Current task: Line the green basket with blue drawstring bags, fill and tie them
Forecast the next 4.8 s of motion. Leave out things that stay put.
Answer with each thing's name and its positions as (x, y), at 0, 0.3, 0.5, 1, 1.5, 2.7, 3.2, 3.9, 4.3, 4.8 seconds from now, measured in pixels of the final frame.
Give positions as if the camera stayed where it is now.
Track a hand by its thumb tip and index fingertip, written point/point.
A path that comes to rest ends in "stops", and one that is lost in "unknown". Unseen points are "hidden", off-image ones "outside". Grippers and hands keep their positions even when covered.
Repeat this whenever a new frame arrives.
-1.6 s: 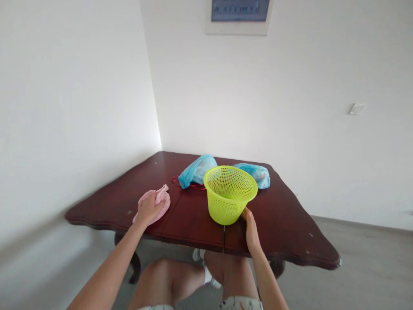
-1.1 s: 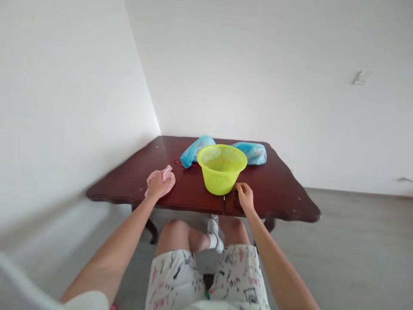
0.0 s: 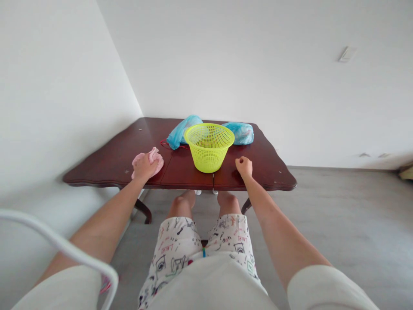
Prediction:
blue drawstring bag: (183, 131) (183, 131) (183, 131) (183, 131) (183, 131) (199, 120) (203, 122) stops
left hand: (157, 161)/(152, 155) (158, 160)/(152, 154) (157, 160)/(152, 154) (157, 159)/(152, 154) (159, 155)/(159, 151) (199, 105)/(200, 104) (207, 116)/(207, 113) (208, 111)/(207, 112) (203, 118)/(198, 111) (204, 109)/(203, 113)
right hand: (239, 160)/(239, 164) (237, 161)/(238, 165) (235, 162)/(237, 167) (233, 162)/(234, 168) (232, 164)/(233, 169) (213, 108)/(210, 110) (206, 113)/(208, 117) (208, 112)/(210, 116) (212, 112)/(214, 109) (208, 112)/(211, 106)

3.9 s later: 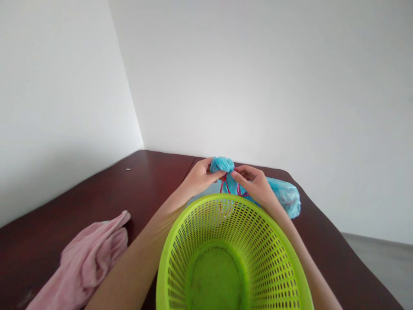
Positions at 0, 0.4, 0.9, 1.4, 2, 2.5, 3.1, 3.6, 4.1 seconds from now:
blue drawstring bag: (221, 180) (220, 183) (219, 183) (213, 179) (223, 179) (220, 180) (214, 178) (218, 172) (226, 173)
left hand: (231, 172)/(227, 170) (220, 183)/(211, 166) (223, 168)/(221, 172) (211, 153)/(208, 162) (209, 156)/(209, 161) (204, 156)/(199, 155) (196, 148)/(197, 155) (191, 141)/(192, 146) (202, 152)/(198, 141)
right hand: (231, 173)/(232, 176) (238, 172)/(241, 165) (233, 176)/(238, 163) (251, 165)/(249, 158) (250, 167)/(252, 167) unknown

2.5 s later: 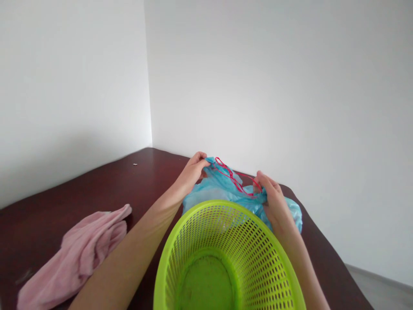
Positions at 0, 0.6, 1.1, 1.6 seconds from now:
blue drawstring bag: (223, 187) (216, 184) (221, 179) (229, 181)
left hand: (212, 161)/(207, 160) (204, 152)/(204, 159) (202, 145)/(202, 150) (212, 157)/(208, 146)

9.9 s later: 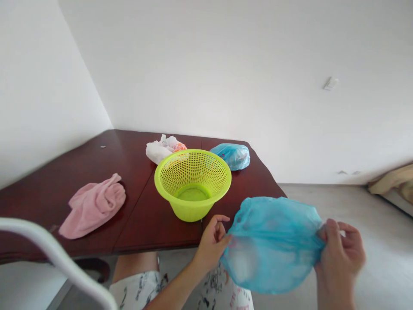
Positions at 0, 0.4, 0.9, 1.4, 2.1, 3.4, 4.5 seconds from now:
blue drawstring bag: (274, 243) (259, 248) (319, 258) (264, 223) (261, 222) (256, 202) (260, 204)
left hand: (234, 236)/(228, 224) (234, 254)/(237, 233) (248, 247)/(237, 210) (226, 230)/(219, 216) (264, 247)/(257, 230) (232, 208)/(231, 194) (250, 221)/(241, 202)
right hand: (328, 220)/(334, 231) (270, 226)/(274, 235) unknown

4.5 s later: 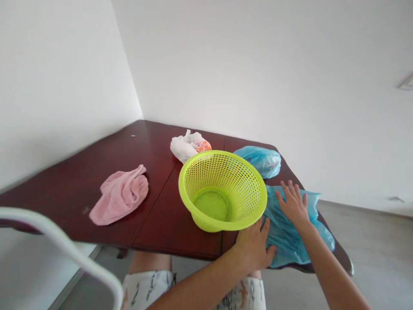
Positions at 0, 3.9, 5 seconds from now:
blue drawstring bag: (294, 226) (306, 258) (306, 258)
blue drawstring bag: (261, 161) outside hidden
left hand: (280, 246)/(268, 218) outside unknown
right hand: (276, 192)/(282, 182) outside outside

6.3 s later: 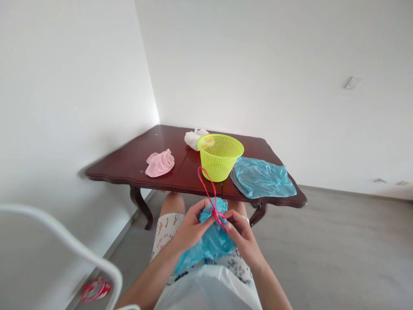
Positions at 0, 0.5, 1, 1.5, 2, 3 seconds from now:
blue drawstring bag: (208, 239) (205, 239) (205, 227) (216, 224) (204, 227) (228, 225)
left hand: (220, 214)/(214, 216) (200, 205)/(203, 204) (181, 185)/(190, 184) (180, 195)/(180, 200) (196, 193)/(198, 192) (189, 202)/(197, 199)
right hand: (227, 225)/(222, 224) (242, 226)/(236, 232) (231, 234)/(237, 238) (293, 217)/(291, 225) (240, 214)/(238, 201) (256, 202)/(263, 214)

